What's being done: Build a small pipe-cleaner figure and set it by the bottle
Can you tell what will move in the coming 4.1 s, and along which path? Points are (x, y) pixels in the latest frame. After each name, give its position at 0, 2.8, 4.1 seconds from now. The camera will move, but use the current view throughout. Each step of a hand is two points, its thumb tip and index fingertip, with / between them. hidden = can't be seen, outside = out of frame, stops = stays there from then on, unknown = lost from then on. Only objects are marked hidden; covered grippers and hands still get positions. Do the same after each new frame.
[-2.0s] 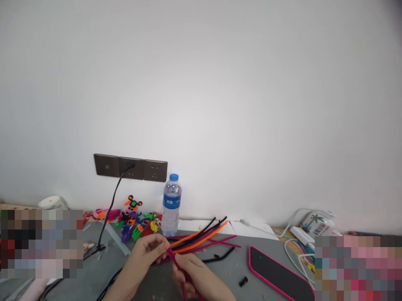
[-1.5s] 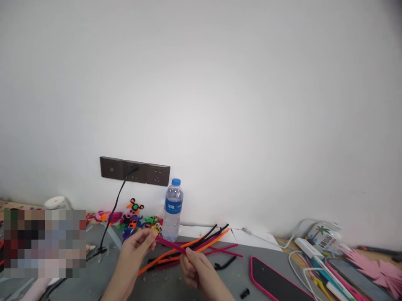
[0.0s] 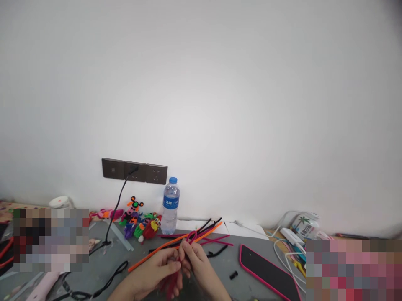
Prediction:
magenta pipe cleaner: (180, 255) (167, 243) (166, 248)
yellow and black cutters: hidden (217, 281) (221, 265)
left hand: (184, 259)/(184, 267) (172, 240)/(177, 241) (171, 250)/(177, 244)
right hand: (184, 240)/(181, 260) (219, 289)/(201, 298) (225, 272)/(211, 277)

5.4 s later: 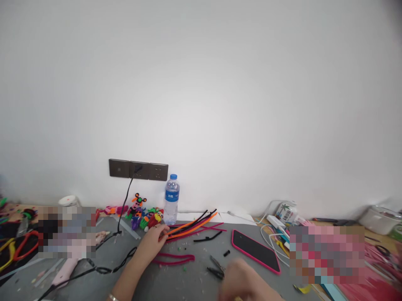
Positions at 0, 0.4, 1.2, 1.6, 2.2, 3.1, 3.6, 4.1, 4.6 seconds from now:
orange pipe cleaner: (185, 226) (185, 224) (178, 216) (203, 218) (202, 215) (186, 222) stops
left hand: (165, 235)/(170, 232) (165, 236)/(171, 232) (168, 224)/(171, 229) (176, 229)/(178, 236) (174, 228)/(177, 231) (159, 227)/(166, 217) (169, 238)/(173, 236) (170, 236)/(172, 239) (167, 230)/(170, 231)

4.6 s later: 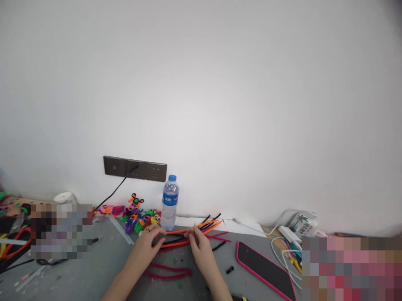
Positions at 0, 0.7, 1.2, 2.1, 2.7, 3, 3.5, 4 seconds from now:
magenta pipe cleaner: hidden hidden hidden (180, 239) (180, 239) (180, 239) (190, 236) (189, 235)
orange pipe cleaner: (183, 232) (190, 230) (203, 223) (187, 228) stops
orange pipe cleaner: (188, 241) (192, 231) (203, 225) (187, 230) stops
left hand: (162, 238)/(166, 238) (164, 236)/(164, 241) (164, 233)/(163, 238) (160, 243)/(165, 242) (158, 242)/(163, 245) (157, 244)/(161, 247) (162, 238)/(166, 241) (167, 248)/(176, 242)
right hand: (189, 233)/(185, 235) (192, 229)/(190, 232) (213, 223)/(210, 220) (214, 223)/(215, 220) (213, 223)/(214, 220) (211, 223)/(212, 220) (196, 227)/(190, 233) (185, 236)/(181, 235)

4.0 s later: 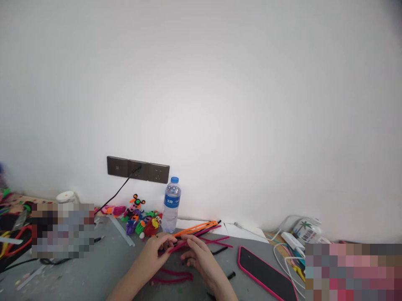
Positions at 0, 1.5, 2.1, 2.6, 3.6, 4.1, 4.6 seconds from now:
magenta pipe cleaner: (191, 237) (190, 291) (180, 274) (179, 276) (185, 267) (186, 261) (187, 232)
left hand: (168, 250)/(178, 244) (177, 242)/(175, 246) (180, 247)/(175, 248) (180, 250)/(176, 243) (173, 241)/(166, 243) (171, 242)/(165, 244) (170, 233)/(164, 239)
right hand: (187, 238)/(182, 237) (196, 228)/(195, 240) (178, 237)/(178, 248) (177, 240)/(178, 250) (178, 250)/(173, 248) (179, 249)/(178, 249) (187, 239)/(182, 229)

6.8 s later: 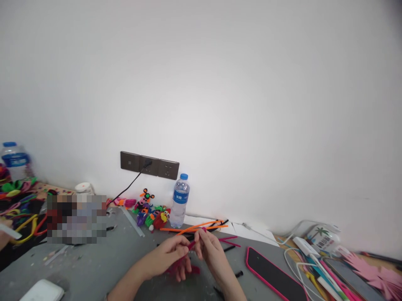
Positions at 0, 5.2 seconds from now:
magenta pipe cleaner: (191, 246) (180, 274)
left hand: (191, 245)/(191, 252) (177, 238)/(178, 243)

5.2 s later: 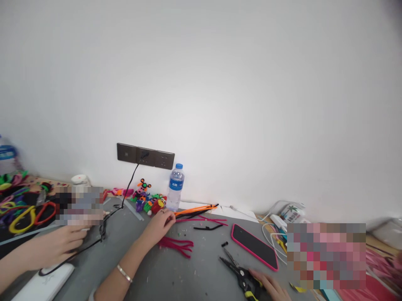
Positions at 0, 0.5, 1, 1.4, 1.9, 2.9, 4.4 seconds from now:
magenta pipe cleaner: (195, 217) (205, 208) (209, 205) (202, 205) (197, 205) (199, 207) (179, 218)
left hand: (174, 219)/(175, 224) (178, 217)/(177, 219) (172, 220)/(176, 217) (177, 216)/(176, 208) (174, 206)/(176, 210) (168, 205)/(167, 197) (174, 207)/(173, 210)

